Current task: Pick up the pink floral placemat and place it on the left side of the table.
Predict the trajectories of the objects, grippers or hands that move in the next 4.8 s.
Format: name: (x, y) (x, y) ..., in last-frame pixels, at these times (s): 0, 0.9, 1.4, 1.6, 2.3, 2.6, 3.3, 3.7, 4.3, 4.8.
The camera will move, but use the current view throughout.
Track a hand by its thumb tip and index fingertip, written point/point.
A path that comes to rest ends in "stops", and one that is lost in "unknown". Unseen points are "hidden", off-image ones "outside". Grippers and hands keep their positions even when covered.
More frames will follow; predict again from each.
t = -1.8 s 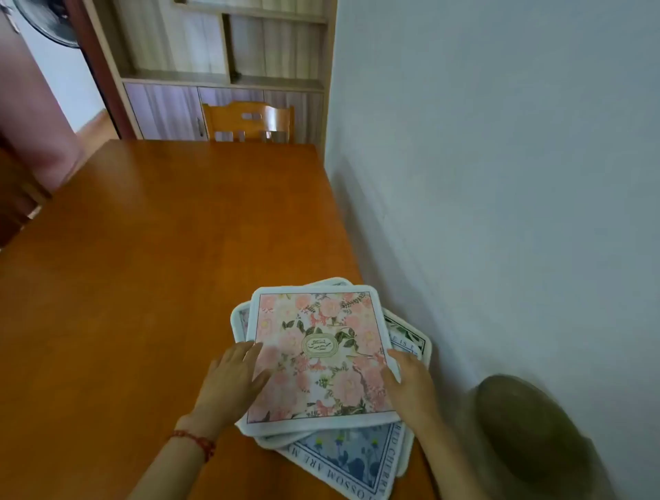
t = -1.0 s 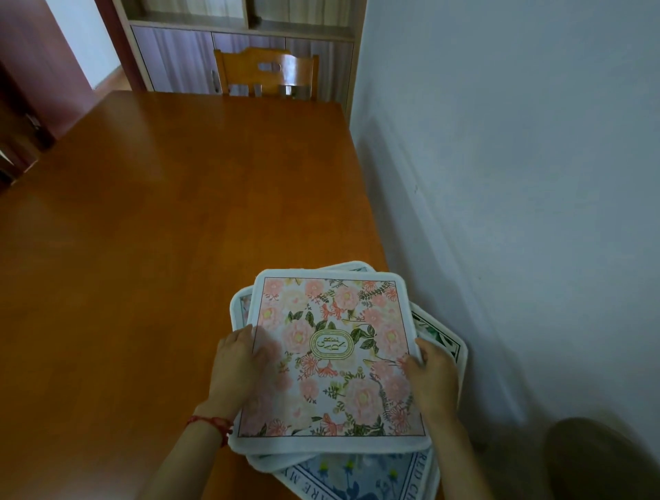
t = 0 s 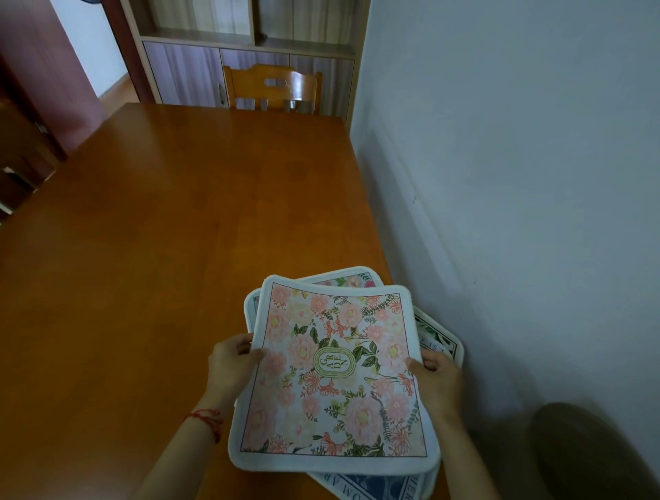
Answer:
pink floral placemat: (334, 369) (295, 497) outside outside hidden hidden hidden hidden hidden hidden
left hand: (263, 348)/(261, 337) (163, 464)/(163, 436) outside outside unknown
right hand: (408, 360)/(409, 355) (421, 451)/(429, 437) outside outside unknown

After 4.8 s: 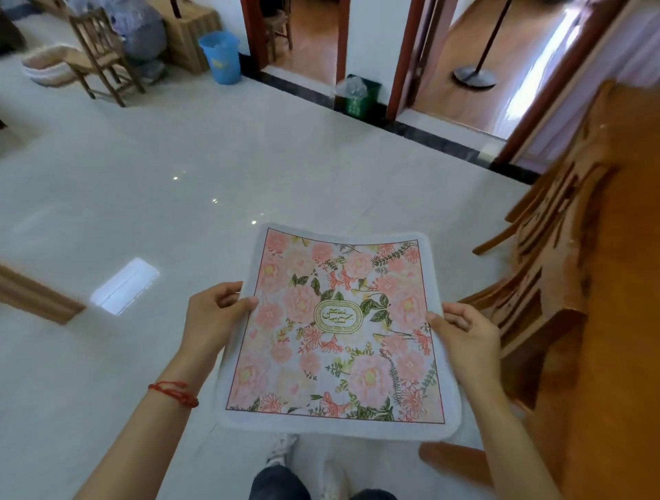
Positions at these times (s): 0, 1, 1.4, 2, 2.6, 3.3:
pink floral placemat: (338, 325) (453, 199) (516, 168) (615, 177) outside outside
left hand: (258, 297)/(251, 284) (404, 159)/(400, 153) (470, 127)/(467, 122) (592, 128)/(596, 127) outside outside
right hand: (427, 313)/(434, 308) (532, 221)/(540, 216) (594, 194)/(604, 189) outside outside outside

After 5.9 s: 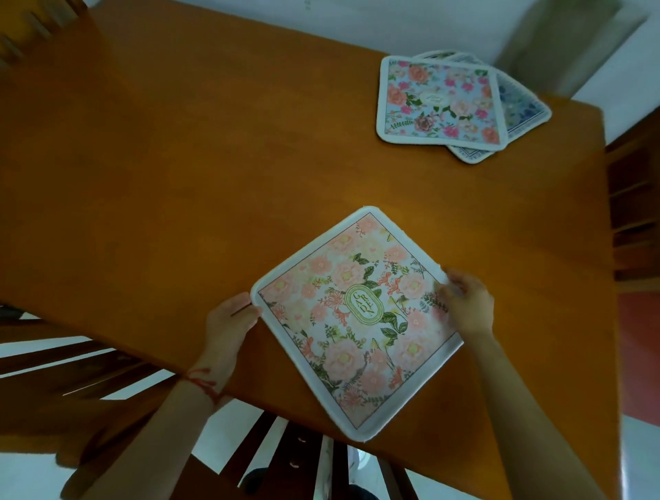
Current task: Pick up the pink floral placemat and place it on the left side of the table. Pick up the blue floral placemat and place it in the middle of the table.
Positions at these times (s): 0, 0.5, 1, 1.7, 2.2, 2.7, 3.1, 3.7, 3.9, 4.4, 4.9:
pink floral placemat: hidden hidden (363, 307) (351, 291) (356, 303) (352, 312) (349, 311) (347, 303) (347, 302) (341, 298) (341, 298)

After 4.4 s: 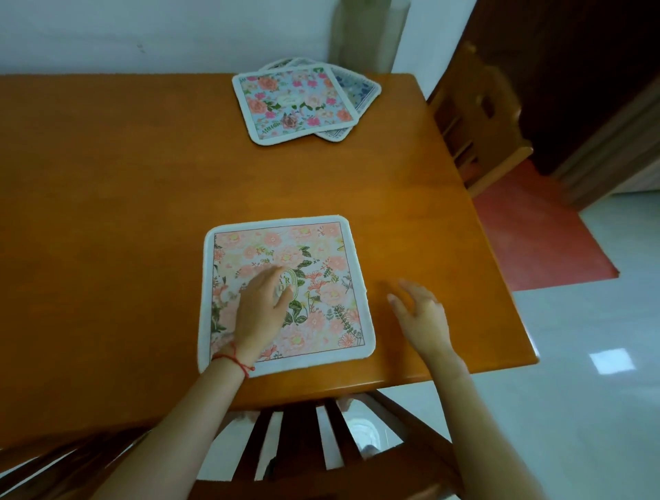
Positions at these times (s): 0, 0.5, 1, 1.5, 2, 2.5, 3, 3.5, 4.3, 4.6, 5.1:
left hand: (292, 285)/(285, 263) (440, 327)/(424, 298) (611, 390)/(578, 361) (655, 369)/(625, 349) outside outside (655, 145)/(612, 153) (606, 90)/(568, 105) (523, 37)/(493, 57) (495, 27)/(467, 46) (442, 24)/(419, 51)
right hand: (390, 293)/(398, 276) (528, 363)/(529, 349) outside outside outside outside outside (638, 98)/(628, 97) (542, 36)/(533, 35) (515, 26)/(505, 25) (452, 12)/(438, 17)

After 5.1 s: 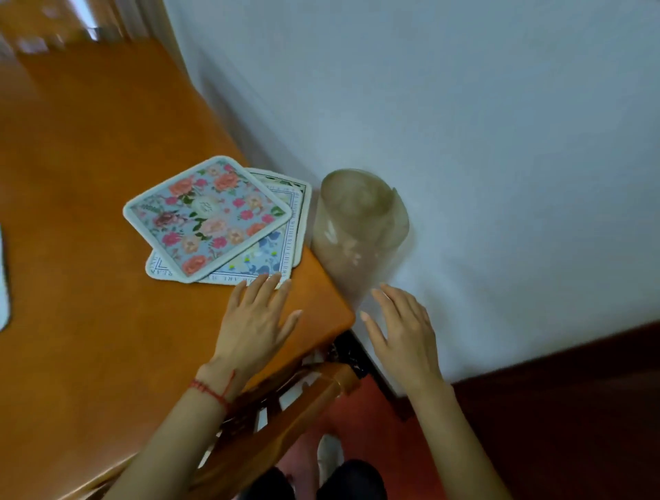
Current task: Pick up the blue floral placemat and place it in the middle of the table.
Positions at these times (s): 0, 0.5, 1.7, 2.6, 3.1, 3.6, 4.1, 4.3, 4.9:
light blue placemat with pink roses: (206, 214) (206, 214) (203, 208) (203, 215) (196, 219) (190, 232) (219, 268) (226, 294) (226, 428)
left hand: (300, 299)/(281, 294) (217, 287)/(199, 287) (153, 234)/(137, 230) (145, 236)/(134, 232) (133, 238)/(124, 231) (106, 252)/(96, 243) (112, 307)/(94, 294) (108, 342)/(86, 326) outside/(28, 482)
right hand: (365, 307)/(373, 293) (291, 258)/(296, 248) (249, 189)/(253, 182) (250, 190)/(252, 186) (244, 192)/(248, 188) (250, 195)/(255, 189) (284, 211)/(288, 204) (295, 231)/(299, 223) (320, 321)/(326, 315)

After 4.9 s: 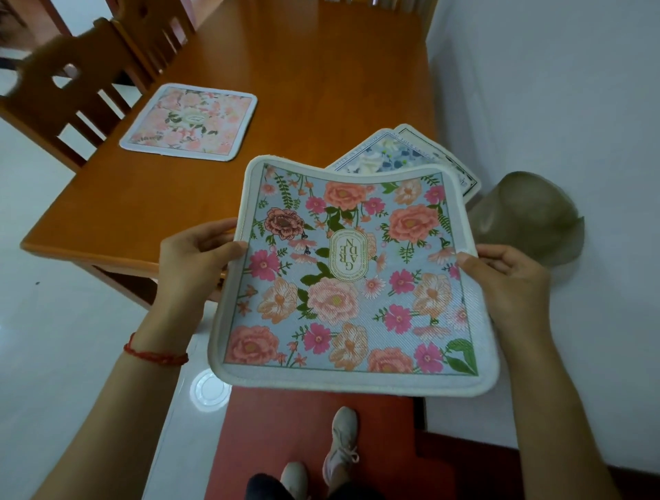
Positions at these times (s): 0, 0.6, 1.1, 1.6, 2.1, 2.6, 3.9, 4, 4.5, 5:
light blue placemat with pink roses: (351, 270) (268, 329) (150, 425) outside outside outside outside outside outside outside
left hand: (242, 237)/(239, 218) (138, 323)/(131, 303) outside outside outside outside outside outside outside outside
right hand: (457, 254)/(467, 251) (381, 284)/(390, 278) (247, 326)/(250, 318) (26, 422)/(20, 418) outside outside outside outside outside outside

